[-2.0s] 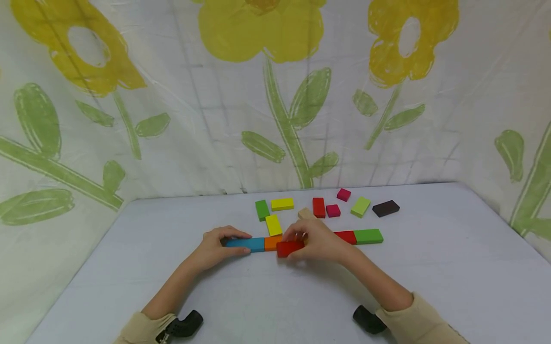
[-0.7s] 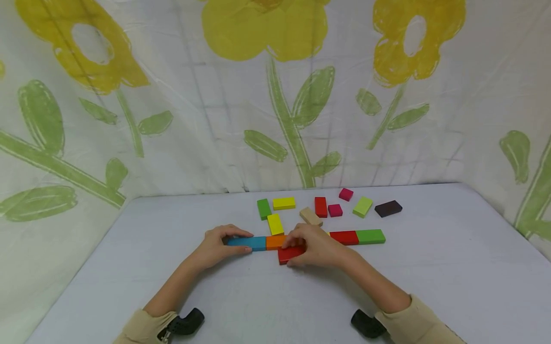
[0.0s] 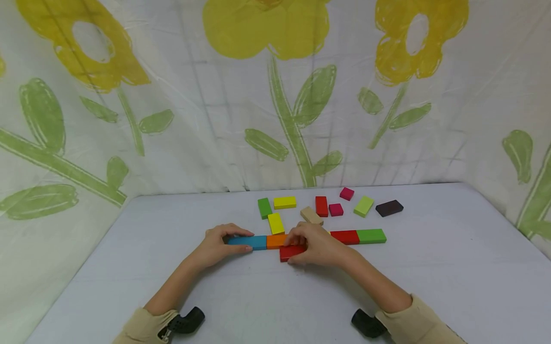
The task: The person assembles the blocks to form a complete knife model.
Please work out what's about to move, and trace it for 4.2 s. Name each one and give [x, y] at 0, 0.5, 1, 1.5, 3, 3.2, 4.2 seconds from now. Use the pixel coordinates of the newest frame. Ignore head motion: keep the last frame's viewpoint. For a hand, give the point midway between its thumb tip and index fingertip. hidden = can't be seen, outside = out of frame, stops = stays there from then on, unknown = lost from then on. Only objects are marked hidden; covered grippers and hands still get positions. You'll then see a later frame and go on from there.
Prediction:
right hand: [283, 254] [283, 254] [282, 253] [283, 254] [269, 222] [272, 222] [274, 221]

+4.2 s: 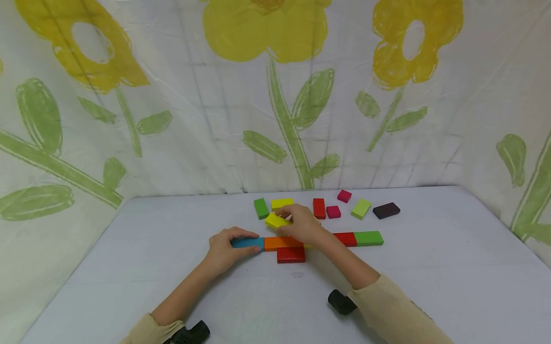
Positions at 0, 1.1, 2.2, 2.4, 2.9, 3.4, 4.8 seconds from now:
yellow rectangular block: [278, 223] [287, 246] [293, 268] stops
right hand: [272, 223] [280, 246] [287, 270] [288, 273] [287, 271] [287, 271] [292, 254]

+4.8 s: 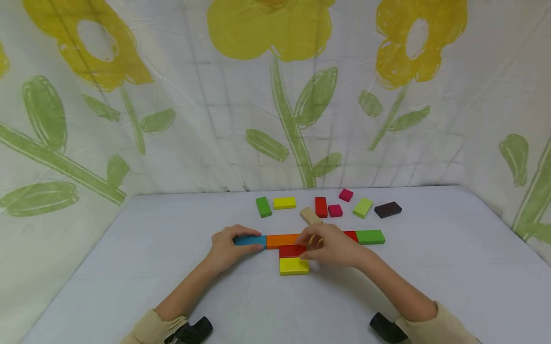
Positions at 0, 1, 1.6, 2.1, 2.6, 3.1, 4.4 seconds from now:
right hand: [295, 252] [310, 209] [316, 202] [314, 202] [312, 201] [311, 199] [306, 199]

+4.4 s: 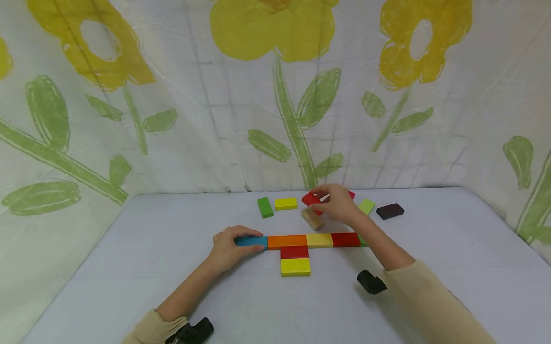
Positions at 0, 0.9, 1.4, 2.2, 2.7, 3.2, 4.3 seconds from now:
red rectangular block: [313, 203] [306, 226] [301, 243] [296, 270] [296, 277] [297, 281] [296, 282]
right hand: [307, 200] [298, 226] [292, 243] [287, 269] [287, 277] [286, 283] [287, 283]

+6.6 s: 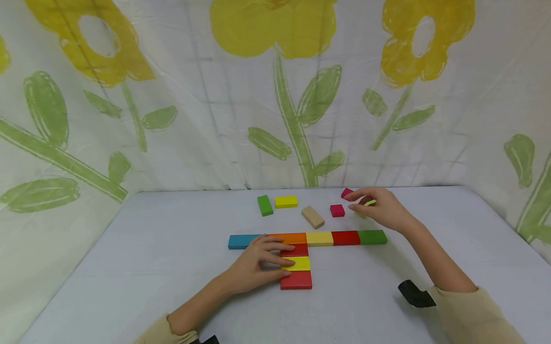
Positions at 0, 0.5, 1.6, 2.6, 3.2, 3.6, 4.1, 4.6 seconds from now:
light green rectangular block: [365, 207] [365, 207] [363, 208] [358, 206] [348, 209] [340, 216] [331, 231] [327, 240]
right hand: [344, 204] [354, 196] [359, 208] [354, 206] [344, 211] [336, 219] [327, 233] [321, 242]

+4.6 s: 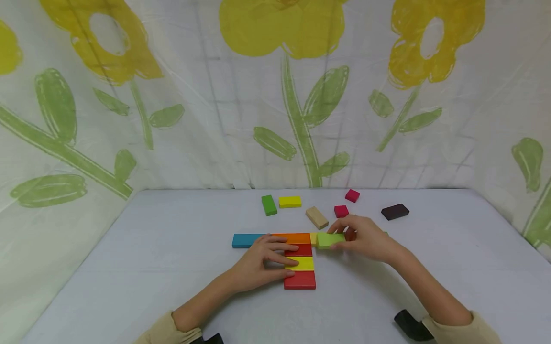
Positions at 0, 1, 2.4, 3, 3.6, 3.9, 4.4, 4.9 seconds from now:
light green rectangular block: [331, 241] [326, 248] stops
right hand: [325, 243] [320, 250] [319, 254] [318, 252] [320, 249] [322, 243] [320, 233] [316, 216]

